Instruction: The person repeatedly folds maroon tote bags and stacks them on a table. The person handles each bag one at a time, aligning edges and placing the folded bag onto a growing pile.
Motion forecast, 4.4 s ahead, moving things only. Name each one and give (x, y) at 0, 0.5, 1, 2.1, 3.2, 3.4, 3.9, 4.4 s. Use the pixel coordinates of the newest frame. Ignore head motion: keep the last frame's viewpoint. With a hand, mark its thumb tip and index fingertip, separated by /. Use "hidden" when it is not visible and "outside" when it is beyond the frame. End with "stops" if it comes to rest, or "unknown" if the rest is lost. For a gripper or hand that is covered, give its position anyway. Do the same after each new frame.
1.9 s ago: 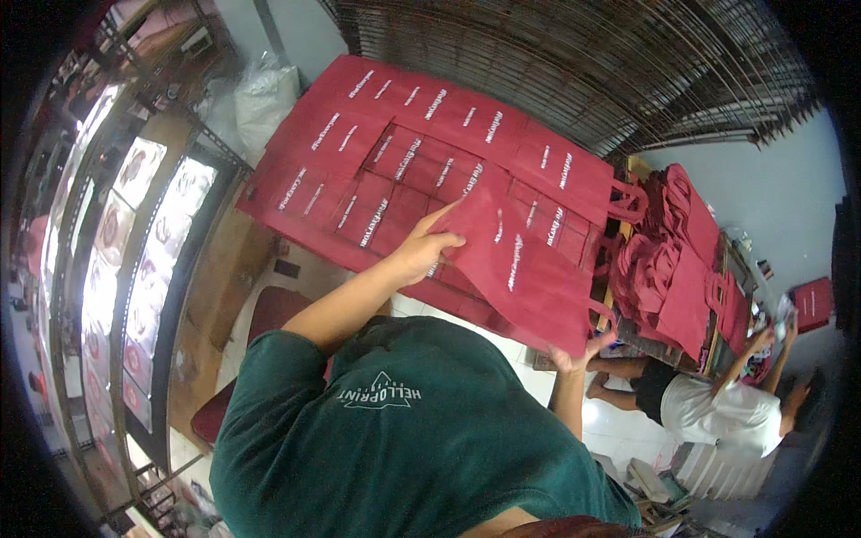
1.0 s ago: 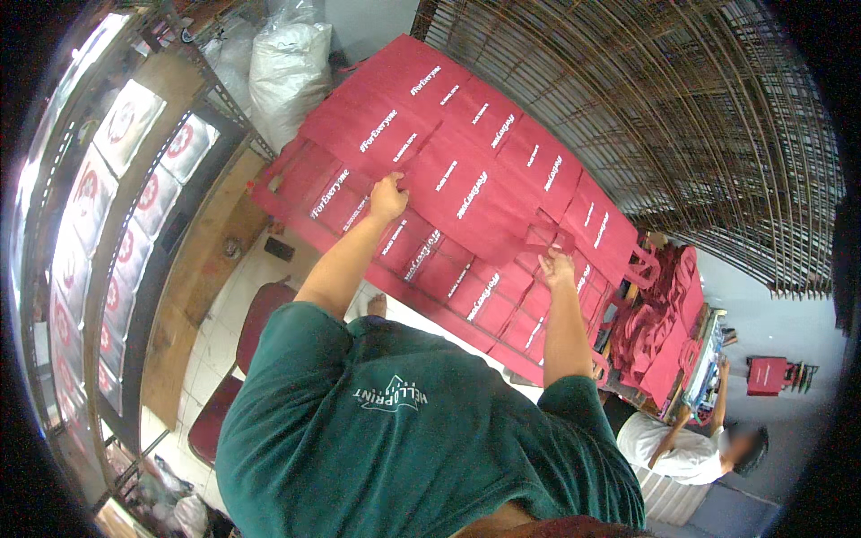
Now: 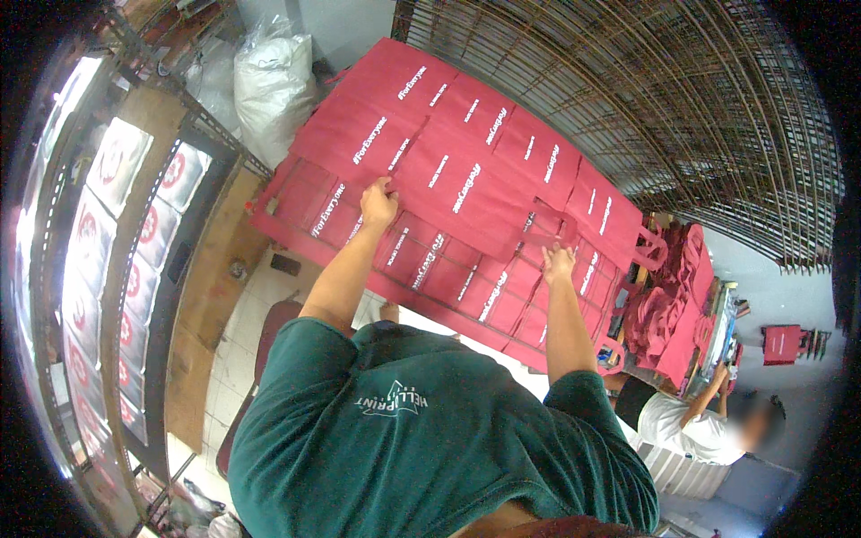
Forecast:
maroon printed tote bag: hidden hidden hidden (698, 353) (716, 403) (712, 418) (681, 402) (592, 342)
left hand: (396, 193)/(388, 178) (395, 191)/(388, 176) (389, 225)/(377, 205) (466, 255)/(461, 249) (631, 329)/(631, 360) (655, 330)/(658, 352) (652, 370)/(658, 338) (553, 325)/(559, 283)
right hand: (554, 245)/(563, 241) (554, 244)/(564, 241) (562, 289)/(573, 296) (652, 363)/(658, 364) (737, 402)/(743, 392) (734, 422)/(742, 402) (654, 445)/(649, 403) (633, 353)/(634, 341)

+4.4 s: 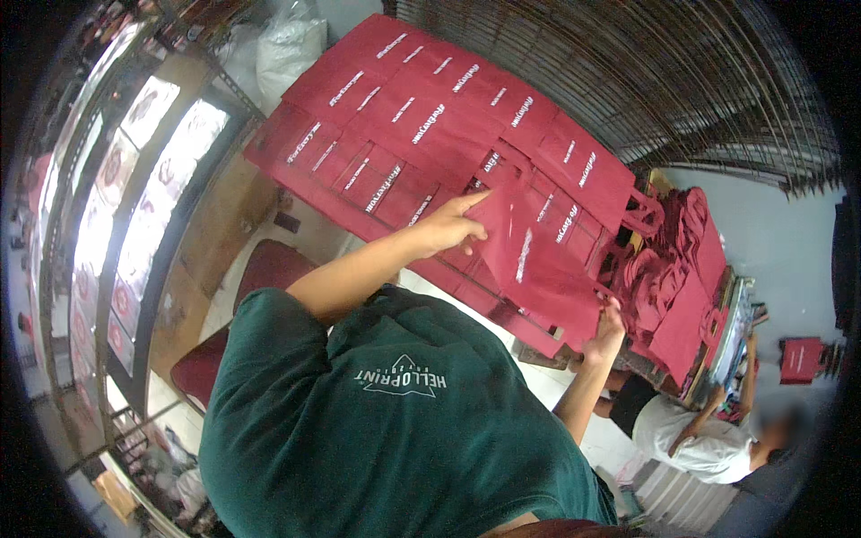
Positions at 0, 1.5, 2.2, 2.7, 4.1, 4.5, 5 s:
maroon printed tote bag: (531, 258) (488, 159) stops
maroon printed tote bag: hidden hidden hidden (697, 334) (667, 408) (601, 353) (595, 267)
left hand: (484, 234)/(496, 193) (424, 170)/(420, 151) (418, 169)/(409, 141) (391, 220)/(387, 201) (634, 313)/(645, 339) (567, 326)/(588, 297) (529, 242)/(544, 200)
right hand: (610, 310)/(612, 296) (574, 235)/(581, 233) (594, 285)/(603, 283) (659, 353)/(669, 358) (745, 416)/(759, 400) (608, 423)/(610, 402) (628, 324)/(648, 301)

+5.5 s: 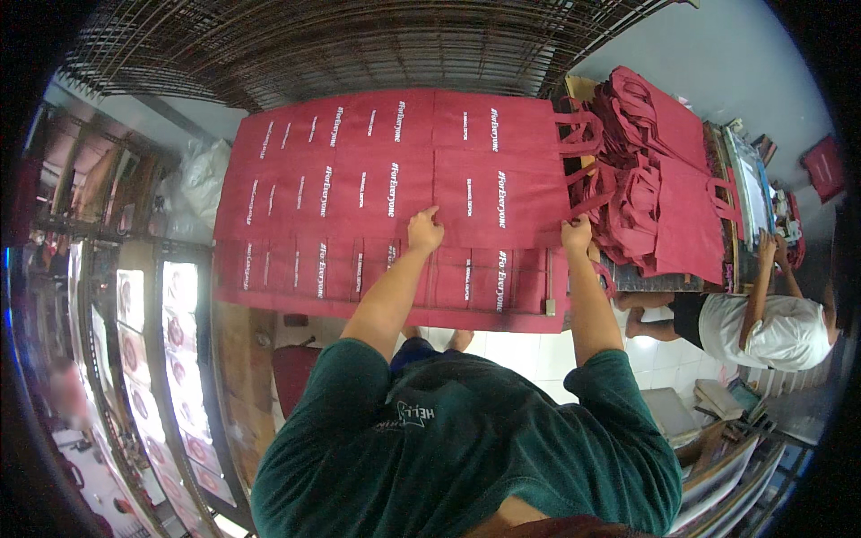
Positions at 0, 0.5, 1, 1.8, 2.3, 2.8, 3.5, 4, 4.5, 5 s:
maroon printed tote bag: hidden hidden hidden (658, 210) (665, 199) (568, 172) (297, 278) (220, 266) (248, 276) (248, 269)
left hand: (438, 223)/(436, 206) (436, 223)/(435, 208) (435, 225)/(434, 209) (426, 246)/(417, 226) (421, 310)/(413, 295) (498, 396)/(527, 355) (238, 310)/(230, 279) (185, 298)/(176, 285) (246, 302)/(226, 294) (251, 297)/(231, 295)
right hand: (564, 219)/(574, 215) (565, 221)/(575, 220) (567, 227)/(579, 223) (659, 259)/(642, 260) (685, 226)/(682, 234) (618, 235)/(604, 257) (380, 295)/(371, 279) (292, 290)/(300, 253) (303, 298)/(308, 267) (311, 297)/(314, 269)

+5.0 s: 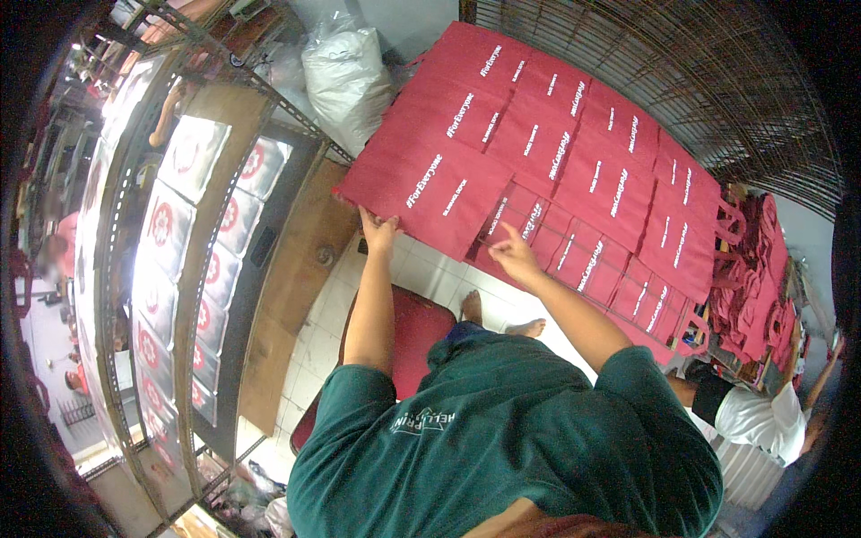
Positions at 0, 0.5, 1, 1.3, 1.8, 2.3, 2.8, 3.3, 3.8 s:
left hand: (396, 217)/(361, 202) (399, 225)/(364, 213) (397, 225)/(362, 214) (399, 224)/(364, 212) (397, 223)/(364, 218) (406, 273)/(388, 266) (465, 301)/(450, 288) (509, 318)/(506, 297) (483, 308)/(470, 292)
right hand: (492, 251)/(504, 222) (578, 334)/(592, 305) (577, 337)/(590, 314) (581, 339)/(595, 316) (584, 342)/(598, 319) (579, 372)/(587, 358) (587, 384)/(588, 373) (705, 366)/(709, 363) (760, 337)/(758, 343)

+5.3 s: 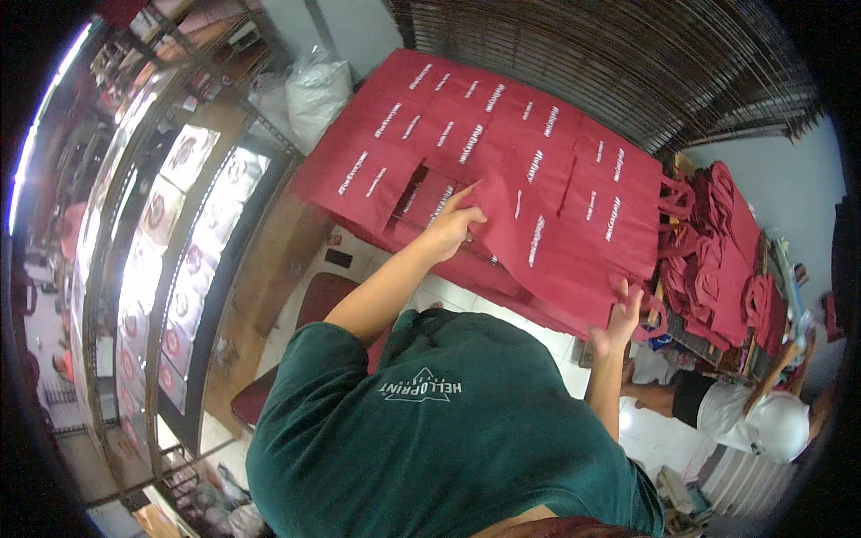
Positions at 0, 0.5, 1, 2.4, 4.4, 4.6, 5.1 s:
maroon printed tote bag: (545, 249) (454, 183) (435, 209) (437, 205) (429, 200) stops
maroon printed tote bag: hidden hidden hidden hidden (747, 297) (733, 314) (643, 265)
left hand: (483, 215)/(482, 183) (391, 204)/(389, 179) (385, 221)/(375, 203) (372, 219)/(367, 211) (571, 292)/(567, 294) (641, 250)/(667, 292) (592, 244)/(600, 228)
right hand: (645, 293)/(619, 273) (570, 231)/(566, 227) (543, 251)/(547, 248) (538, 258)/(550, 251) (786, 308)/(793, 307) (785, 324)/(796, 320) (673, 379)/(642, 336)

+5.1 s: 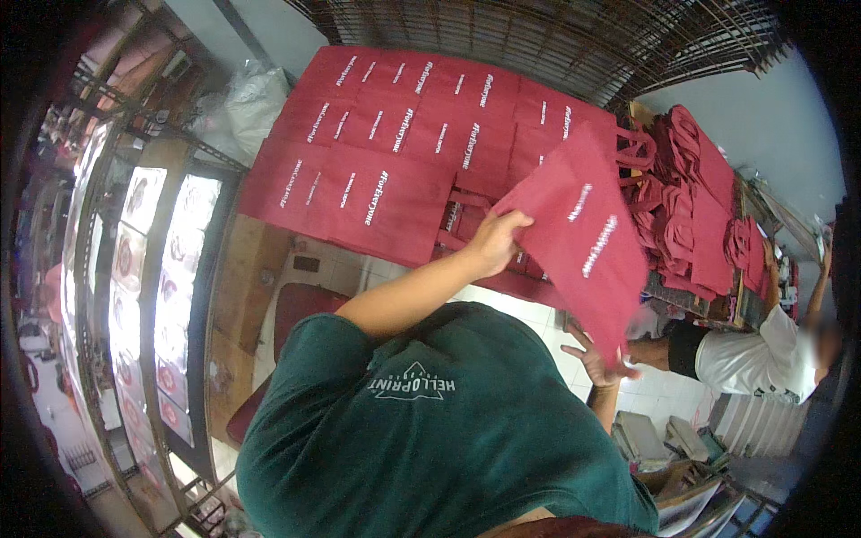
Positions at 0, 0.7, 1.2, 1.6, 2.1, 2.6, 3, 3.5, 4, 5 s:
maroon printed tote bag: (588, 235) (445, 220) stops
maroon printed tote bag: hidden hidden hidden hidden hidden hidden hidden hidden (721, 238) (653, 226)
left hand: (530, 218)/(539, 198) (392, 240)/(386, 225) (384, 242)/(377, 224) (383, 242)/(375, 225) (381, 241)/(373, 224) (348, 287)/(335, 268) (386, 312)/(382, 301) (419, 311)/(412, 298) (403, 322)/(396, 313) (646, 236)/(643, 216)
right hand: (647, 348)/(608, 305) (547, 249)/(547, 242) (544, 252)/(549, 247) (550, 263)/(558, 261) (546, 264)/(560, 259) (545, 340)/(563, 335) (574, 327)/(588, 322) (671, 293)/(679, 293) (719, 277)/(704, 270) (755, 286)/(762, 256)

